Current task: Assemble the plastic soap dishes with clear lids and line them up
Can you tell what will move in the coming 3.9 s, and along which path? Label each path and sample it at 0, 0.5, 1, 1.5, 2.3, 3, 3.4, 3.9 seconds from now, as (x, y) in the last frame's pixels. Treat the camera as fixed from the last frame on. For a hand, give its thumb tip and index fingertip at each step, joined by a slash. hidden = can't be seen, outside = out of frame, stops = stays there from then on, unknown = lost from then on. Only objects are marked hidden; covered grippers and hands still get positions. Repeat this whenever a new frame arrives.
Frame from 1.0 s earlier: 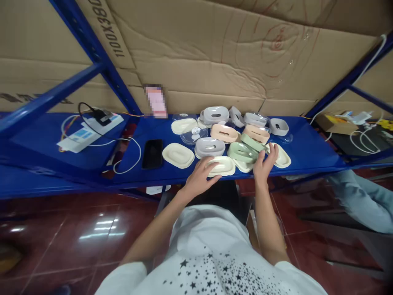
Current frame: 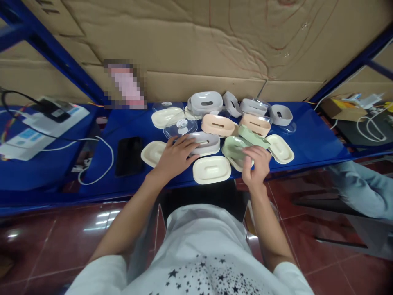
gray slotted soap dish: (204, 142) (200, 139) (189, 109) (188, 102) (154, 124) stops
cream soap dish base: (212, 170) (212, 170) (212, 170) (212, 170) (204, 165) (206, 166) (207, 166) (202, 167)
green slotted soap dish: (238, 148) (238, 148) (238, 148) (238, 148) (230, 153) (207, 168) (206, 166) (201, 166)
left hand: (198, 154)/(201, 146) (193, 147)/(193, 139) (188, 122)/(188, 115) (190, 117)/(192, 105) (197, 182)/(210, 172) (199, 182)/(202, 167) (199, 180)/(201, 167) (180, 167)/(182, 150)
right hand: (247, 157)/(240, 151) (212, 174)/(206, 169) (214, 173)/(208, 166) (215, 173)/(207, 165) (233, 167)/(229, 160) (214, 183)/(208, 176) (224, 177)/(218, 168) (242, 170)/(237, 161)

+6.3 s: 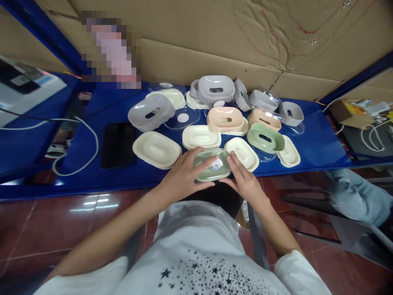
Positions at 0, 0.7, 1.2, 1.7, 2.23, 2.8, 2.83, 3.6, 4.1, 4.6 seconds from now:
green slotted soap dish: (212, 165) (211, 171) (212, 165) (332, 135) (313, 141) (318, 143) stops
clear lid with sticker: (212, 163) (212, 168) (212, 158) (336, 130) (315, 138) (321, 140) stops
green slotted soap dish: (266, 138) (266, 138) (266, 138) (266, 138) (266, 138) (207, 172) (203, 173) (192, 172) (255, 162) (226, 168)
cream soap dish base: (242, 153) (242, 153) (242, 153) (242, 153) (242, 153) (242, 153) (242, 153) (233, 159) (232, 168) (214, 177)
left hand: (211, 182)/(217, 158) (208, 186)/(214, 159) (205, 177)/(210, 154) (201, 174)/(212, 156) (188, 181)/(197, 169) (202, 190)/(209, 181) (200, 189)/(207, 181) (179, 185)/(177, 182) (229, 157)/(231, 154) (208, 179)/(210, 171)
right hand: (220, 180)/(229, 158) (219, 182)/(212, 172) (220, 178)/(219, 154) (327, 142)/(352, 135) (304, 147)/(313, 139) (225, 183)/(211, 182) (222, 185)/(209, 182) (235, 175)/(231, 167) (254, 175)/(256, 167) (222, 184)/(220, 172)

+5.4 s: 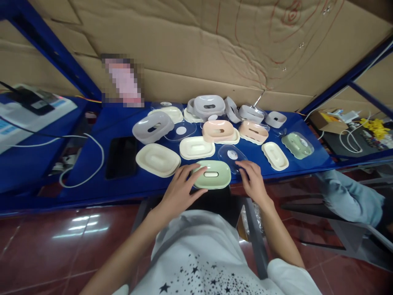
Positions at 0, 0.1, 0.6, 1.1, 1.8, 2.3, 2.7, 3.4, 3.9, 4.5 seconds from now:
green slotted soap dish: (212, 175) (212, 173) (208, 173) (209, 173) (320, 151) (315, 148) stops
clear lid with sticker: (233, 157) (233, 156) (207, 170) (209, 171) (322, 148) (317, 145) stops
cream soap dish base: (275, 156) (275, 156) (275, 156) (275, 156) (275, 156) (274, 153) (222, 169) (213, 170) (205, 182) (203, 181)
pink slotted soap dish: (254, 131) (254, 131) (254, 131) (254, 131) (254, 131) (254, 131) (254, 131) (245, 144) (211, 168) (210, 167)
left hand: (204, 187)/(207, 168) (205, 187)/(208, 168) (203, 186)/(203, 163) (202, 187)/(202, 166) (204, 186)/(205, 170) (204, 186)/(205, 171) (206, 187)/(211, 170) (205, 184)/(201, 161) (203, 185)/(205, 163) (203, 184)/(197, 159)
right hand: (240, 171)/(235, 162) (233, 172)/(232, 161) (223, 186)/(211, 175) (217, 187)/(212, 177) (318, 146)/(326, 150) (272, 164)/(274, 158) (236, 177)/(230, 167) (252, 148)/(249, 144) (218, 182)/(207, 178) (215, 180)/(210, 176)

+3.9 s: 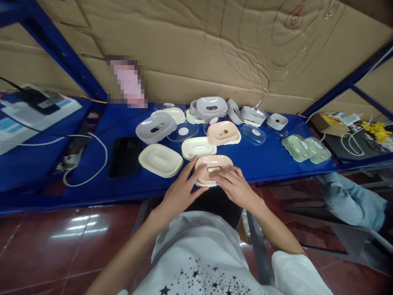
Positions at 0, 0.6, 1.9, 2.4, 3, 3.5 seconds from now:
cream soap dish base: (208, 183) (206, 182) (221, 164) (240, 153) stops
pink slotted soap dish: (214, 169) (212, 168) (237, 152) (239, 176) (220, 169) (207, 172)
cream soap dish base: (199, 147) (199, 147) (199, 147) (204, 148) (200, 178) (207, 175)
left hand: (205, 185)/(208, 164) (205, 185)/(200, 159) (214, 180)/(213, 161) (195, 166)/(195, 161) (193, 191)/(197, 183) (198, 190)/(204, 173)
right hand: (220, 183)/(209, 178) (218, 181)/(213, 177) (241, 165)/(239, 158) (244, 197)/(249, 185) (227, 185)/(222, 178) (216, 191)/(201, 187)

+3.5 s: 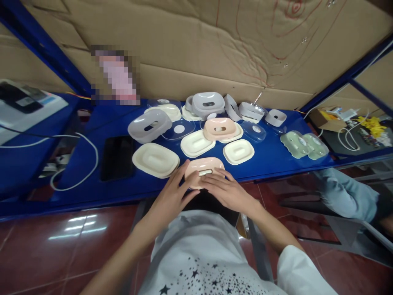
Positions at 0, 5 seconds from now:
pink slotted soap dish: (204, 172) (276, 141)
left hand: (196, 190)/(201, 173) (243, 195)/(248, 189)
right hand: (214, 190)/(199, 187) (242, 142)/(235, 132)

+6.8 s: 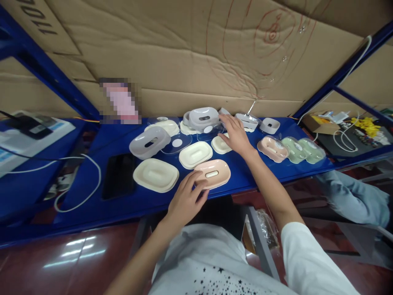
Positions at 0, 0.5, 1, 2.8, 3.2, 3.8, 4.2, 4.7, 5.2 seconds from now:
pink slotted soap dish: (212, 174) (211, 174) (211, 176) (257, 155) stops
clear lid with sticker: (209, 133) (215, 160) (211, 173) (258, 152) stops
gray slotted soap dish: (270, 125) (270, 125) (270, 125) (268, 124) (275, 116) (217, 169) (206, 174) (207, 173) (209, 173)
cream soap dish base: (196, 155) (196, 155) (196, 155) (196, 155) (196, 155) (201, 178) (206, 187) (208, 175) (209, 173)
clear lid with sticker: (177, 143) (177, 143) (177, 143) (177, 143) (177, 143) (177, 143) (177, 143) (177, 143) (212, 153)
left hand: (205, 189)/(209, 184) (203, 187)/(202, 176) (204, 189)/(202, 166) (205, 190)/(209, 181) (204, 190)/(209, 179) (200, 190)/(201, 182) (197, 190)/(201, 178) (190, 169)/(191, 159) (199, 156)/(203, 149)
right hand: (221, 133)/(218, 118) (230, 166)/(227, 165) (223, 188)/(211, 183) (262, 129)/(266, 122) (267, 121)/(273, 117) (230, 188)/(224, 177) (216, 192)/(208, 181) (216, 191)/(209, 179) (224, 181)/(233, 168)

